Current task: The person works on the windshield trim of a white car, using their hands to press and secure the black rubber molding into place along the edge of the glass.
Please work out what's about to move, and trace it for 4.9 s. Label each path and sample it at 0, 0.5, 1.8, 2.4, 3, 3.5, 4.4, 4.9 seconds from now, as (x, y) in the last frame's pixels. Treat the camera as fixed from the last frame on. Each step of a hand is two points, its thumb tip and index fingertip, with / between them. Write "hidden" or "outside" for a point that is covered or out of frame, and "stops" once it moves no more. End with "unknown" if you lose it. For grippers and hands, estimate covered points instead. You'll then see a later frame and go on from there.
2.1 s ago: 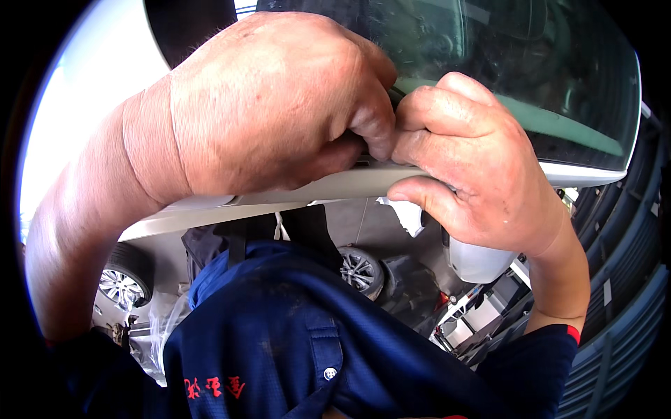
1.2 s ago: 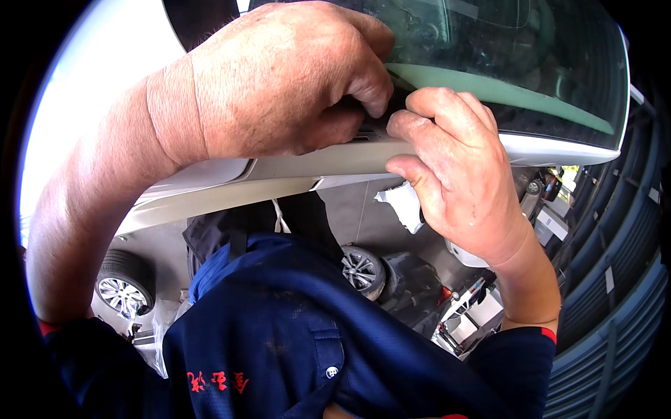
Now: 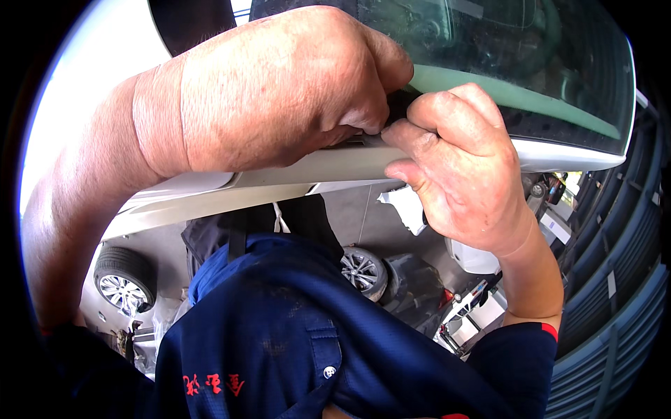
black rubber windshield molding: (398, 104) (403, 100) hidden hidden (389, 130) (362, 114) (365, 129) (370, 123)
left hand: (362, 139)/(375, 133) (351, 137)/(362, 128) (352, 157)/(382, 142) (361, 158)/(388, 141) (321, 131)/(371, 114) (289, 119)/(336, 101) (283, 136)/(338, 110) (300, 124)/(336, 105)
right hand: (405, 176)/(397, 136) (405, 174)/(398, 133) (415, 186)/(415, 134) (420, 188)/(430, 135) (425, 181)/(441, 133) (410, 165)/(416, 112) (413, 183)/(425, 132) (415, 172)/(424, 123)

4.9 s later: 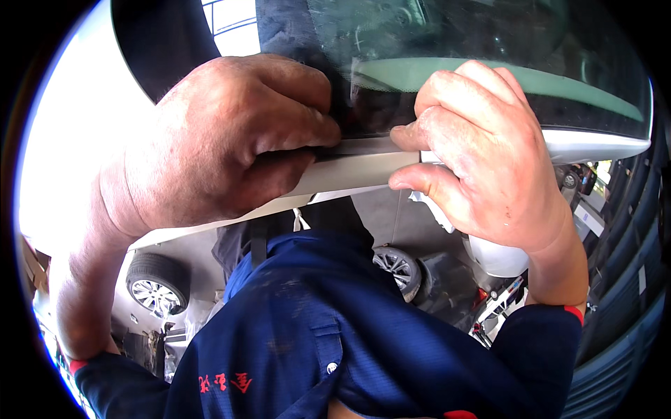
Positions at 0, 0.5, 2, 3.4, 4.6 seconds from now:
black rubber windshield molding: (362, 146) (368, 145) (325, 147) (316, 154) (329, 161)
left hand: (293, 154)/(326, 131) (304, 160)/(336, 141) (250, 164)/(291, 141) (254, 198)/(271, 136) (313, 191)/(302, 140)
right hand: (414, 190)/(418, 140) (419, 189)/(420, 140) (391, 196)/(367, 139) (389, 195)/(359, 151) (385, 186)/(367, 144)

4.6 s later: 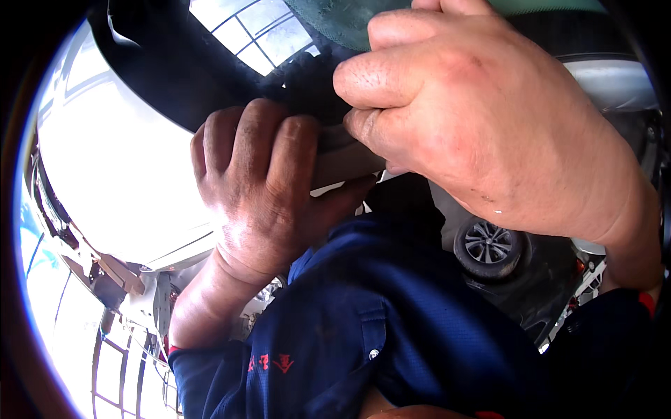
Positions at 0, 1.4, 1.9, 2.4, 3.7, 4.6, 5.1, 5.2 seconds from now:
black rubber windshield molding: (333, 136) (313, 142) (327, 146) (328, 143) (352, 125) hidden hidden hidden
left hand: (344, 169)/(302, 122) (267, 172)/(293, 136) (308, 214)/(312, 130) (351, 176)/(319, 128) (375, 164)/(326, 120) (413, 151)/(375, 122) (435, 139)/(395, 112) (430, 138)/(394, 108)
right hand: (402, 152)/(356, 108) (395, 155)/(347, 124) (390, 152)/(354, 129) (385, 179)/(398, 141) (405, 176)/(401, 130) (487, 196)/(507, 189) (437, 157)/(432, 169) (431, 154)/(428, 168)

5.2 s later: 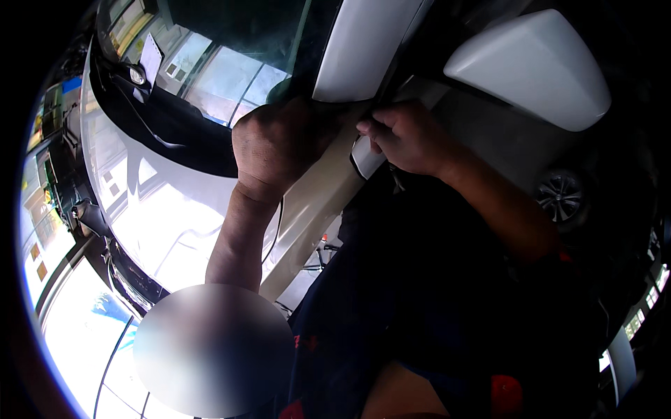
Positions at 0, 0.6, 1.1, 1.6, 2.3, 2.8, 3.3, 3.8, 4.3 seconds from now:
left hand: (339, 120)/(313, 119) (335, 127)/(279, 86) (324, 106)/(252, 74) (331, 112)/(261, 81) (344, 116)/(264, 78) (319, 150)/(271, 92) (324, 150)/(267, 93) (319, 149)/(270, 91) (333, 165)/(285, 96)
right hand: (358, 128)/(374, 138) (343, 119)/(349, 120) (359, 124)/(357, 125) (339, 103)/(343, 113) (345, 112)/(338, 116) (341, 121)/(357, 133) (343, 122)/(361, 135) (341, 119)/(355, 127) (354, 130)/(369, 141)

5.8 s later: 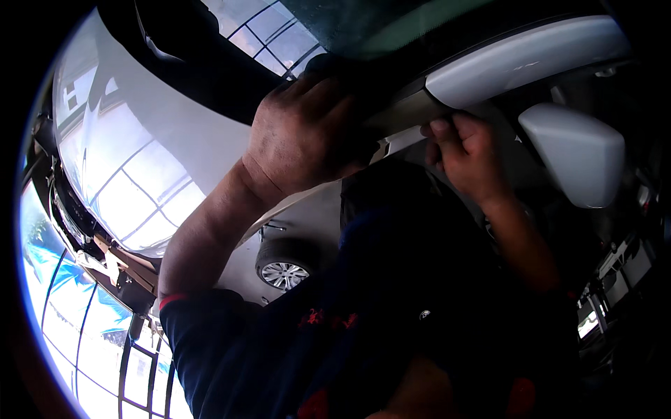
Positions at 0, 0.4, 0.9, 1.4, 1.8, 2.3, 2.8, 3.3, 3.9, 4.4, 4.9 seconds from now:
white car door with side mirror: (514, 107) (514, 107) (514, 107) (514, 107) (514, 107) (514, 107) (514, 107) (514, 107) (514, 107) (473, 46) (484, 49)
left hand: (368, 142)/(362, 108) (376, 141)/(365, 113) (368, 142)/(331, 124) (377, 144)/(346, 121) (392, 129)/(387, 61) (367, 91)/(329, 16) (342, 91)/(309, 11) (343, 88)/(319, 19) (371, 103)/(375, 36) (374, 104)/(376, 31) (363, 106)/(364, 32)
right hand: (428, 122)/(426, 135) (422, 126)/(424, 144) (412, 126)/(418, 139) (410, 128)/(415, 137) (405, 115)/(404, 119) (431, 140)/(423, 137) (408, 127)/(383, 94) (496, 101)/(492, 97) (581, 67)/(582, 55) (581, 61)/(581, 50) (586, 79)/(589, 76)

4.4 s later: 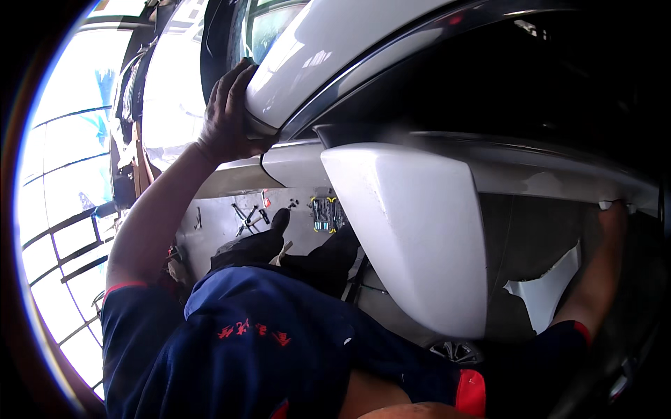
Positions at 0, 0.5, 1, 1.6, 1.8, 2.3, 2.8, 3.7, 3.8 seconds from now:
white car door with side mirror: (493, 162) (504, 170) (464, 198) (452, 195) (454, 199) (482, 206) (496, 215) (501, 224) (501, 225)
left hand: (273, 127)/(256, 66) (274, 129)/(256, 66) (267, 129)/(251, 65) (278, 123)/(249, 57) (280, 125)/(255, 59) (261, 109)/(260, 57) (282, 180)/(286, 136) (284, 195)/(297, 170) (285, 199)/(298, 176)
right hand: (607, 208)/(612, 195) (605, 232)/(610, 230) (589, 270)/(596, 266) (587, 278)/(593, 275) (589, 280)/(595, 279) (586, 276)/(594, 271) (587, 272)/(595, 265) (588, 279)/(595, 273) (587, 278)/(595, 273)

